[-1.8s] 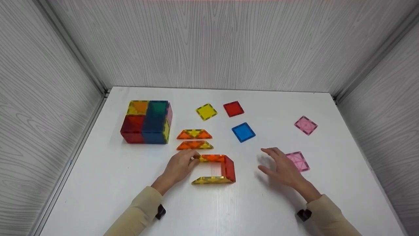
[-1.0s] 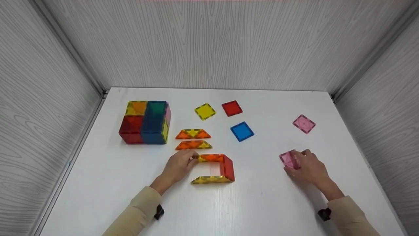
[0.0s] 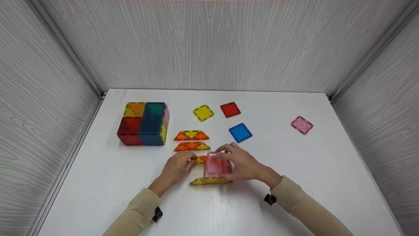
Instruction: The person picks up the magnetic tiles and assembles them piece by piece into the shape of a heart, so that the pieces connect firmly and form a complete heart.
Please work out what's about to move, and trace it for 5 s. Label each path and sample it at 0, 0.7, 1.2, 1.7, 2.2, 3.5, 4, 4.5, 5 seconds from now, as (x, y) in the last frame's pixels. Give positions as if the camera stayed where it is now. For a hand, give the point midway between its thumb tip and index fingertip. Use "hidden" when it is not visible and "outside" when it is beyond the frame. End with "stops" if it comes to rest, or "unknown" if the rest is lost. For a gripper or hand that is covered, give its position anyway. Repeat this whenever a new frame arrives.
pink square magnetic tile: (219, 164) (211, 167) stops
pink square magnetic tile: (302, 125) (302, 125) (302, 125) (301, 124) (299, 129) (229, 158) (224, 164) (213, 166) (192, 169)
left hand: (194, 158) (194, 158) (192, 159) (192, 159) (193, 159) (216, 156) (219, 161) (212, 163) (192, 167)
right hand: (213, 164) (214, 161) (260, 136) (296, 123) (297, 130) (229, 159) (226, 160) (221, 161) (220, 165)

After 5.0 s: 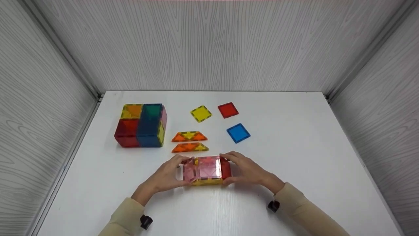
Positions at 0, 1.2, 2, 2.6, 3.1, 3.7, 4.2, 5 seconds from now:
pink square magnetic tile: (209, 168) (208, 174) (188, 193) (161, 186) (143, 171) (138, 159) stops
pink square magnetic tile: (190, 170) (190, 174) (170, 187) hidden hidden hidden hidden hidden
yellow, orange and red tile assembly: (211, 171) (209, 173) (188, 180) (161, 174) (142, 159) (138, 148) stops
left hand: (190, 168) (190, 171) (174, 172) (146, 170) (129, 156) (123, 146) (128, 146) (174, 142)
right hand: (218, 165) (218, 161) (197, 175) (170, 167) (152, 154) (146, 144) (156, 146) (230, 131)

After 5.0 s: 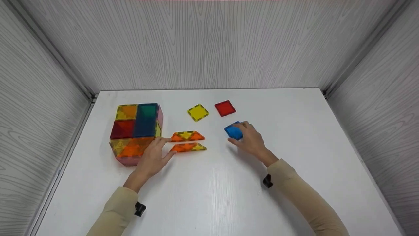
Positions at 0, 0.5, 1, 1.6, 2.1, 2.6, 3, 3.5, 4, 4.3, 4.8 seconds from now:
orange trapezoid with yellow end: (188, 147) (188, 148) (188, 148) (197, 154) (208, 157) (214, 158) stops
orange trapezoid with yellow center: (187, 136) (187, 136) (187, 136) (187, 136) (187, 136) (187, 136) (188, 136) (187, 136) (201, 138) (209, 140) (208, 141)
blue square magnetic tile: (235, 131) (235, 130) (234, 131) (239, 139) (233, 146) (229, 147) (229, 147) stops
left hand: (171, 143) (177, 142) (178, 144) (188, 151) (200, 153) (205, 154) (188, 136) (178, 130) (192, 133) (200, 135) (196, 136)
right hand: (228, 129) (231, 127) (230, 128) (234, 134) (228, 142) (224, 144) (225, 144) (224, 144) (222, 144) (221, 144) (229, 136)

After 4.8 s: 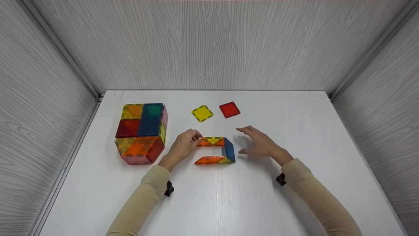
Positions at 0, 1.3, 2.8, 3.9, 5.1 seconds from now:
orange trapezoid with yellow end: (214, 160) (214, 160) (214, 160) (214, 160) (228, 164)
orange trapezoid with yellow center: (212, 142) (212, 142) (212, 142) (210, 140) (224, 143)
blue square magnetic tile: (230, 150) (230, 150) (230, 150) (230, 150) (244, 152)
red square magnetic tile: (230, 109) (240, 120) (250, 138) (215, 148) (229, 151)
left hand: (200, 137) (201, 138) (198, 140) (198, 139) (202, 119)
right hand: (233, 138) (239, 129) (246, 137) (213, 145) (231, 149)

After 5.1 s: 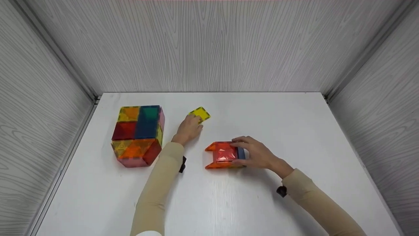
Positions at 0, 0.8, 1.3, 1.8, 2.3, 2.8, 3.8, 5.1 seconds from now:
red square magnetic tile: (226, 152) (226, 152) (226, 152) (226, 152) (226, 151) (226, 152) (226, 152) (230, 161)
yellow square magnetic tile: (200, 115) (196, 127) (198, 129) (195, 133) (198, 144) (208, 153) (209, 154) (212, 160)
left hand: (199, 121) (196, 137) (199, 125) (196, 129) (199, 142) (210, 151) (212, 150) (214, 150)

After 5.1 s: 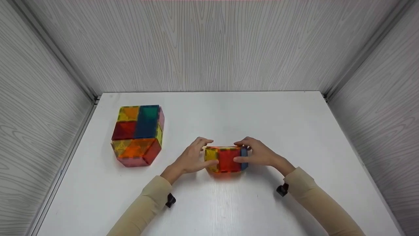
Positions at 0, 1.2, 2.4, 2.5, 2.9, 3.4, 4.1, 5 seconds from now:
pink square magnetic tile: (132, 162) (132, 162) (132, 162) (132, 162) (132, 162) (132, 162) (133, 162) (157, 161)
yellow, orange and red tile assembly: (135, 150) (135, 150) (135, 150) (135, 150) (135, 150) (135, 150) (137, 150) (161, 150)
multicolored magnetic tile box: (137, 125) (137, 125) (137, 125) (137, 125) (137, 125) (137, 125) (139, 124) (164, 125)
orange trapezoid with yellow center: (226, 147) (225, 147) (226, 146) (226, 146) (228, 144) (227, 142) (220, 137) (213, 129)
blue square magnetic tile: (244, 157) (241, 139) (235, 134) (234, 134) (235, 132) (233, 130) (226, 125) (218, 117)
red square magnetic tile: (229, 160) (235, 159) (235, 155) (235, 155) (238, 151) (237, 150) hidden hidden
yellow square magnetic tile: (211, 159) (218, 163) (220, 165) (221, 165) (224, 164) (224, 161) (217, 157) (210, 148)
left hand: (214, 149) (213, 153) (130, 128) (128, 129) (125, 130) (125, 133) (125, 132) (151, 132)
right hand: (231, 149) (235, 147) (228, 150) (229, 150) (231, 148) (231, 146) (224, 140) (215, 131)

